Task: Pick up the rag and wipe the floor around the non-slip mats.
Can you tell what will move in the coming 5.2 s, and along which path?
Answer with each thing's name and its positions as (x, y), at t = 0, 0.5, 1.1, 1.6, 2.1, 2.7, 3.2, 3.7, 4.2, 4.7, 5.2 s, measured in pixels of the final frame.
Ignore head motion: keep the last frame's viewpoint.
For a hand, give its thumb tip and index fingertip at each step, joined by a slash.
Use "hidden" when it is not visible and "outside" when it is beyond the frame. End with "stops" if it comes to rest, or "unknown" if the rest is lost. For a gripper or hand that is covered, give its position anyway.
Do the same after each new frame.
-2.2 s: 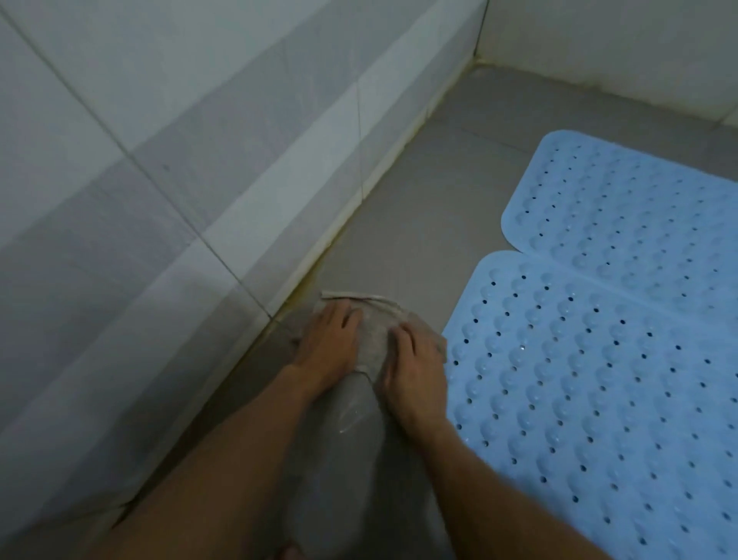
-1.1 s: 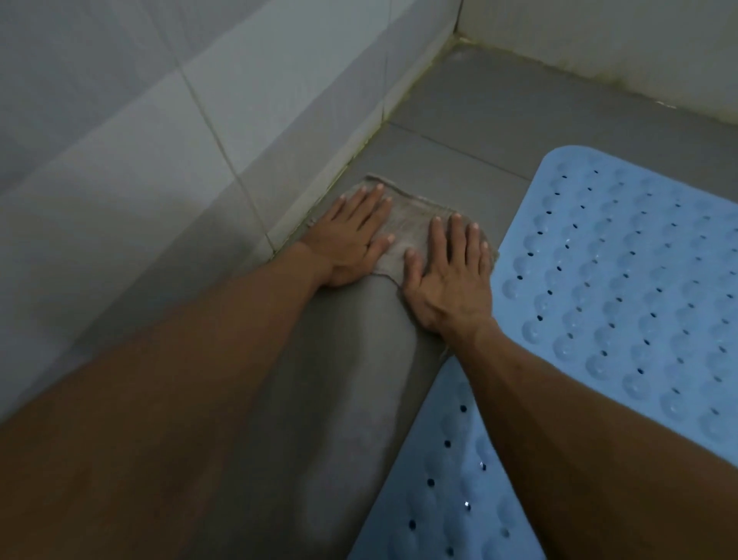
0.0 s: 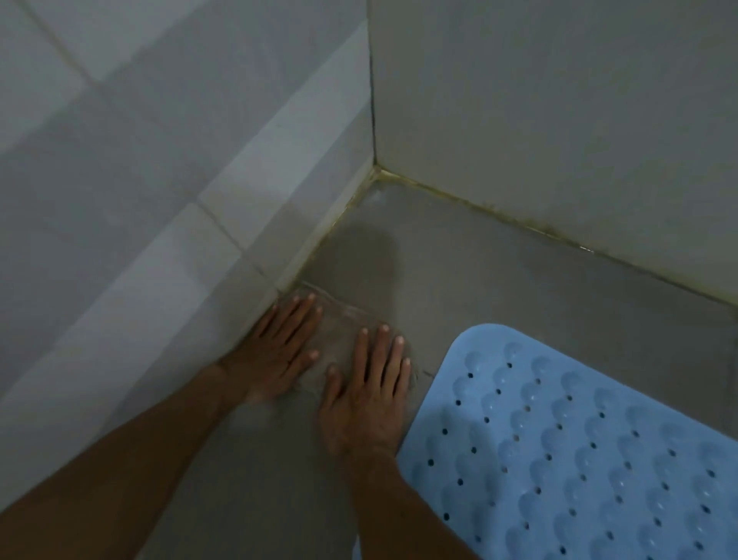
gray-brown rag: (334, 344) (476, 249) outside outside outside outside outside outside hidden hidden hidden
left hand: (312, 349)/(311, 315) (469, 245)/(456, 212) outside/(733, 357) outside outside outside outside outside unknown
right hand: (335, 370)/(367, 336) (492, 264)/(505, 233) outside outside outside outside outside unknown

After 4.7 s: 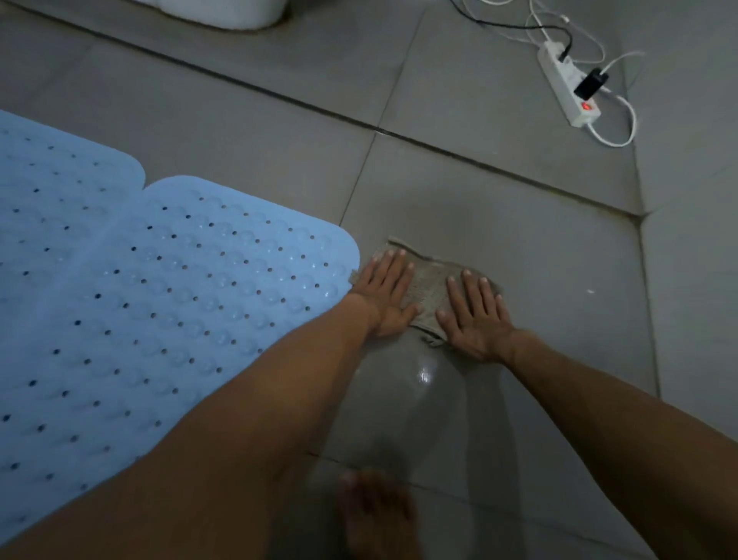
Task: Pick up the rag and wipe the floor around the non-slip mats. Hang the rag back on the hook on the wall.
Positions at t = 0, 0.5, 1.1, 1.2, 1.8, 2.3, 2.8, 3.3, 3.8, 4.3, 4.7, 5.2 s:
gray-brown rag: (428, 292) (409, 338) (388, 419) (399, 417) hidden hidden hidden hidden hidden hidden hidden hidden
left hand: (420, 304)/(409, 262) (401, 357)/(388, 307) (351, 395)/(347, 366) (350, 391)/(348, 372) unknown
right hand: (439, 310)/(450, 279) (422, 358)/(431, 317) (414, 388)/(416, 375) (415, 371)/(418, 366) outside unknown

